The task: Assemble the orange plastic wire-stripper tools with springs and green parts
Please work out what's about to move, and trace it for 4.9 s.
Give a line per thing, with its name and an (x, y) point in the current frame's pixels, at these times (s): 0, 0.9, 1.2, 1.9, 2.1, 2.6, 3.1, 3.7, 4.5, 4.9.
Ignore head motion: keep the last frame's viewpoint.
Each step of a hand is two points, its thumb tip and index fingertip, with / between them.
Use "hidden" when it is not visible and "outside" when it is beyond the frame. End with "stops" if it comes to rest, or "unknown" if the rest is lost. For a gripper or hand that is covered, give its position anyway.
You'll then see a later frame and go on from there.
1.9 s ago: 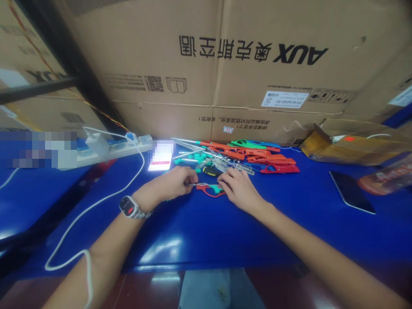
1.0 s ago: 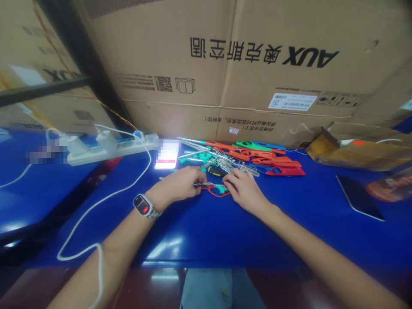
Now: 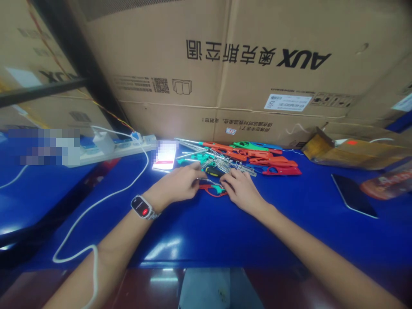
left hand: (198, 182)/(206, 182) (205, 186)/(205, 183) (205, 188)/(208, 182) (201, 188)/(203, 186) (200, 191)/(202, 184) (194, 190)/(197, 185) (197, 188)/(198, 188) (195, 189)/(200, 189) (198, 188)/(201, 189) (199, 188)/(202, 188)
right hand: (222, 182)/(220, 184) (222, 182)/(220, 184) (222, 182)/(220, 184) (222, 182)/(220, 184) (222, 182)/(220, 184) (223, 182)/(221, 184) (211, 185)/(211, 186) (209, 184)/(211, 188) stops

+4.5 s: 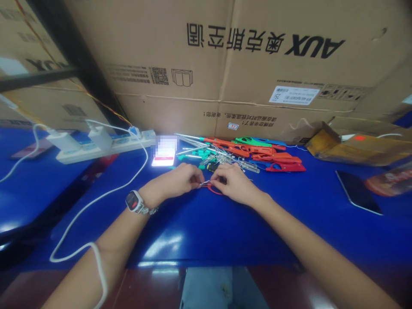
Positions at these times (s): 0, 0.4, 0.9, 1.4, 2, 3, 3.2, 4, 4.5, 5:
orange tool body with green trigger and metal tube: (214, 188) (214, 185) (215, 187) (215, 187) (218, 186) (245, 187) (246, 185) (222, 187) (220, 185) (220, 184)
left hand: (200, 185)/(203, 186) (201, 185)/(203, 185) (198, 188)/(199, 185) (198, 185)/(198, 186) (206, 185)/(205, 187) (213, 183)/(209, 177) (214, 181)/(209, 177) (214, 181)/(206, 178) (210, 181)/(210, 173) (212, 179)/(210, 180)
right hand: (211, 182)/(212, 186) (210, 182)/(211, 186) (209, 183)/(210, 187) (209, 182)/(211, 187) (212, 180)/(212, 186) (214, 177)/(214, 183) (214, 176)/(214, 183) (221, 167)/(220, 170) (220, 166)/(217, 171) (222, 167)/(217, 168)

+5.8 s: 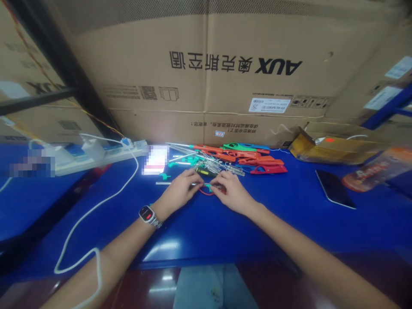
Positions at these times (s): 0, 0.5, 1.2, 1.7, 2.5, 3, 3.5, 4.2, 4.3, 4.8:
orange plastic cover shell: (225, 157) (225, 157) (225, 157) (225, 157) (225, 157) (225, 157) (225, 157) (222, 153) (220, 150) (216, 142)
left hand: (202, 184)/(204, 186) (201, 185)/(203, 186) (200, 184)/(202, 186) (199, 187)/(204, 190) (198, 191)/(200, 191) (191, 187)/(198, 181) (175, 171)/(180, 170) (199, 155)/(203, 154) (199, 152)/(203, 151) (195, 152)/(200, 149)
right hand: (211, 188)/(210, 186) (211, 188)/(212, 189) (211, 187)/(211, 187) (211, 187)/(211, 189) (215, 187)/(213, 179) (223, 192)/(214, 180) (203, 170)/(201, 170) (222, 156)/(221, 154) (220, 155)/(220, 152) (220, 147)/(216, 147)

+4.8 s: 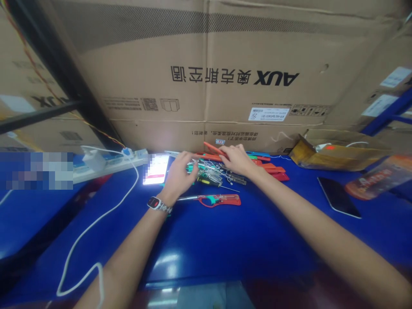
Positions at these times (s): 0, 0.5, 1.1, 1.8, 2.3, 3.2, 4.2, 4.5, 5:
orange tool body with green trigger and metal tube: (216, 200) (216, 200) (211, 201) (210, 202) (211, 200) (211, 198) (211, 192) (212, 186) (214, 184)
orange plastic cover shell: (218, 151) (225, 195) (214, 199) (211, 201) (213, 198) (212, 196) (213, 192) (215, 186) (217, 183)
left hand: (197, 163)/(201, 159) (209, 189)/(217, 182) (194, 200)/(196, 194) (197, 200)/(200, 198) (200, 200)/(199, 201) (210, 199)/(210, 198) (204, 190)/(201, 181) (196, 171)/(195, 175) (207, 160)/(211, 167)
right hand: (222, 156)/(217, 156) (222, 204)/(215, 185) (212, 208)/(208, 194) (210, 211)/(206, 196) (212, 204)/(212, 197) (212, 203)/(213, 197) (212, 197)/(223, 202) (215, 190)/(224, 199) (213, 191)/(212, 187)

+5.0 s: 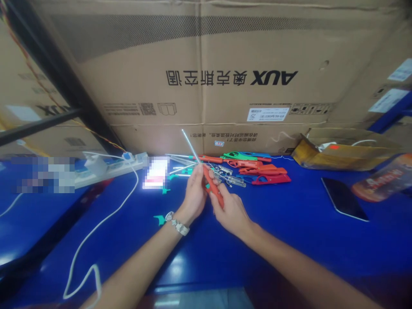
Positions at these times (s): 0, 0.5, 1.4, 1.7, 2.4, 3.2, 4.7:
orange tool body with green trigger and metal tube: (212, 187) (212, 192) (209, 179) (210, 180) (207, 183) (195, 198) (169, 185)
orange plastic cover shell: (214, 187) (214, 192) (209, 178) (210, 180) (207, 182) (196, 200) hidden
left hand: (204, 163)/(209, 170) (209, 168)/(216, 174) (213, 181)/(214, 183) (213, 183)/(214, 185) (213, 185)/(213, 191) (201, 167)/(197, 176) (177, 178)/(174, 186)
right hand: (212, 195)/(211, 190) (209, 200)/(207, 199) (211, 165)/(214, 171) (213, 166)/(218, 173) (214, 172)/(218, 175) (204, 180)/(205, 184) (189, 184)/(191, 182)

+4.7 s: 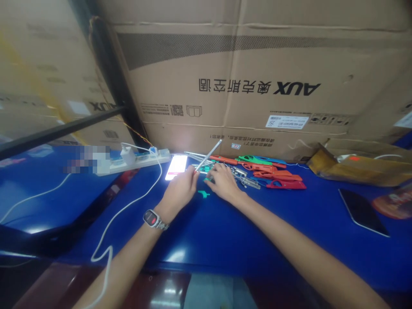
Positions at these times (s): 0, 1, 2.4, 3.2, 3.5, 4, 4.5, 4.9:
orange tool body with green trigger and metal tube: (191, 178) (204, 185) hidden (228, 185) (224, 188) (227, 191) stops
left hand: (198, 173)/(196, 179) (211, 185)/(207, 189) unknown
right hand: (206, 180)/(208, 179) (244, 162)/(242, 163) (225, 173)/(225, 170) (228, 193)/(226, 182) (225, 194)/(221, 184) (223, 194)/(221, 188) (226, 197)/(223, 193) (226, 196)/(222, 193)

